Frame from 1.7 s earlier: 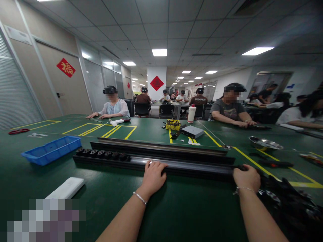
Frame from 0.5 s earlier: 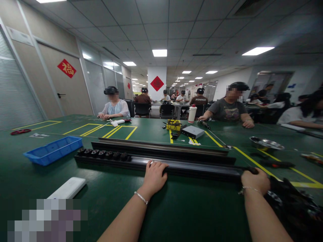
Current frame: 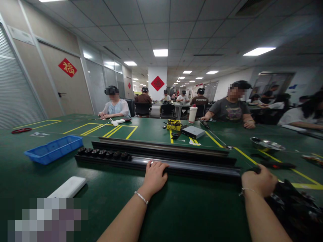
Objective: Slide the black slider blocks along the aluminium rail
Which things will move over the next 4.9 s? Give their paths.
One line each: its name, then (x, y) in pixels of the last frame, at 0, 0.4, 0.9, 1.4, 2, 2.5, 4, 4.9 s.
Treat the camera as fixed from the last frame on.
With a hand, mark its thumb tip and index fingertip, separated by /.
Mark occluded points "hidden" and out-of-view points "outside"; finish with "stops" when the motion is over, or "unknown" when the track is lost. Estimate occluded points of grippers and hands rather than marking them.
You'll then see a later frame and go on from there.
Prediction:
black slider block: (255, 170) (250, 170) (252, 179) hidden hidden hidden hidden hidden
black slider block: (126, 157) (126, 157) (126, 157) (126, 157) (126, 157) (126, 157) (134, 157) (138, 157)
left hand: (165, 173)/(169, 167) (166, 172)/(170, 167) (166, 172)/(169, 167) (150, 159)/(148, 151) (140, 158)/(134, 152) (131, 158)/(128, 151) (138, 156)/(134, 153) (142, 158)/(137, 153)
right hand: (252, 171)/(257, 165) (244, 167)/(247, 167) (248, 177)/(251, 176) (253, 194)/(253, 192) (196, 168)/(194, 163) (196, 168)/(196, 175) stops

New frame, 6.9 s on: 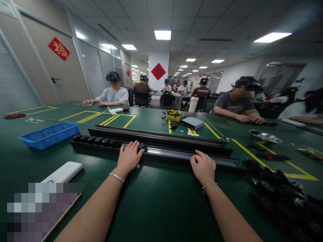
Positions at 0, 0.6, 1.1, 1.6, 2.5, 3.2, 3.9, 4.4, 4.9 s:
black slider block: (142, 147) (144, 147) (147, 148) (149, 148) (151, 149) (152, 149) (154, 149) (157, 150) (157, 150)

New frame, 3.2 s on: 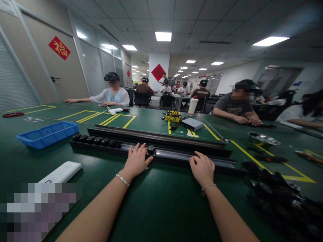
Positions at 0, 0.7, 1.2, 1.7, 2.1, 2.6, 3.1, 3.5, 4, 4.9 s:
black slider block: (151, 150) (153, 150) (156, 150) (157, 150) (160, 151) (161, 152) (163, 151) (164, 152) stops
left hand: (151, 157)/(148, 148) (151, 157)/(149, 149) (152, 159)/(152, 150) (152, 159)/(153, 150) (154, 161)/(157, 151) (156, 164)/(159, 152) (158, 166)/(161, 154) (158, 167)/(162, 155) (158, 168)/(162, 156) (160, 171)/(165, 156)

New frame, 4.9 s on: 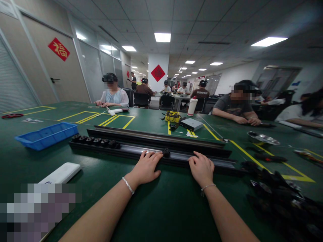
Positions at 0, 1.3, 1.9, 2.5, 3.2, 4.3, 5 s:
black slider block: (166, 153) (169, 153) (170, 153) (172, 154) (173, 155) (180, 157) (186, 156)
right hand: (192, 159)/(188, 163) (171, 169)/(167, 157) (172, 169)/(166, 155) (175, 168)/(169, 157) (176, 167)/(171, 152) (182, 164)/(177, 154) (186, 164)/(182, 153)

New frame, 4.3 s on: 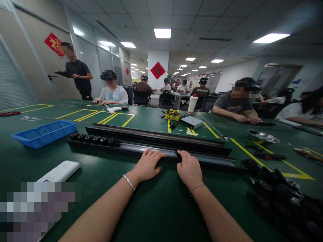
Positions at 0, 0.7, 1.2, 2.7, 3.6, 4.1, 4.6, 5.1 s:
black slider block: (180, 155) (186, 154) (189, 154) (199, 155) (205, 156) (209, 157) (212, 157) (215, 157)
right hand: (182, 162)/(177, 152) (186, 162)/(182, 151) (185, 164)/(181, 154) (195, 154)/(199, 146) (201, 156)/(208, 149) (206, 157)/(213, 148) (208, 157)/(216, 149) (211, 157)/(218, 151)

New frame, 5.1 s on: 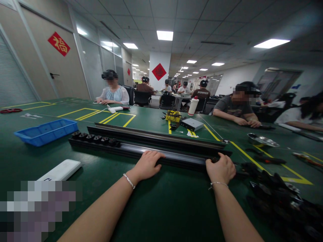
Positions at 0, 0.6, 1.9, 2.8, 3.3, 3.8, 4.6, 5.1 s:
black slider block: (216, 159) (220, 160) (230, 163) (238, 165) (243, 167) (251, 171) (241, 165) (237, 165)
left hand: (160, 166)/(165, 158) (160, 166)/(165, 158) (150, 156)/(154, 155) (150, 156)/(153, 155) (150, 156)/(154, 155) (150, 157)/(153, 156) (151, 153)/(149, 152) (133, 145)/(134, 141)
right hand: (211, 160)/(218, 153) (215, 160)/(224, 154) (220, 161)/(233, 160) (230, 163)/(239, 164) (234, 164)/(241, 165) (241, 166)/(253, 170) (232, 161)/(241, 162) (231, 164)/(235, 162)

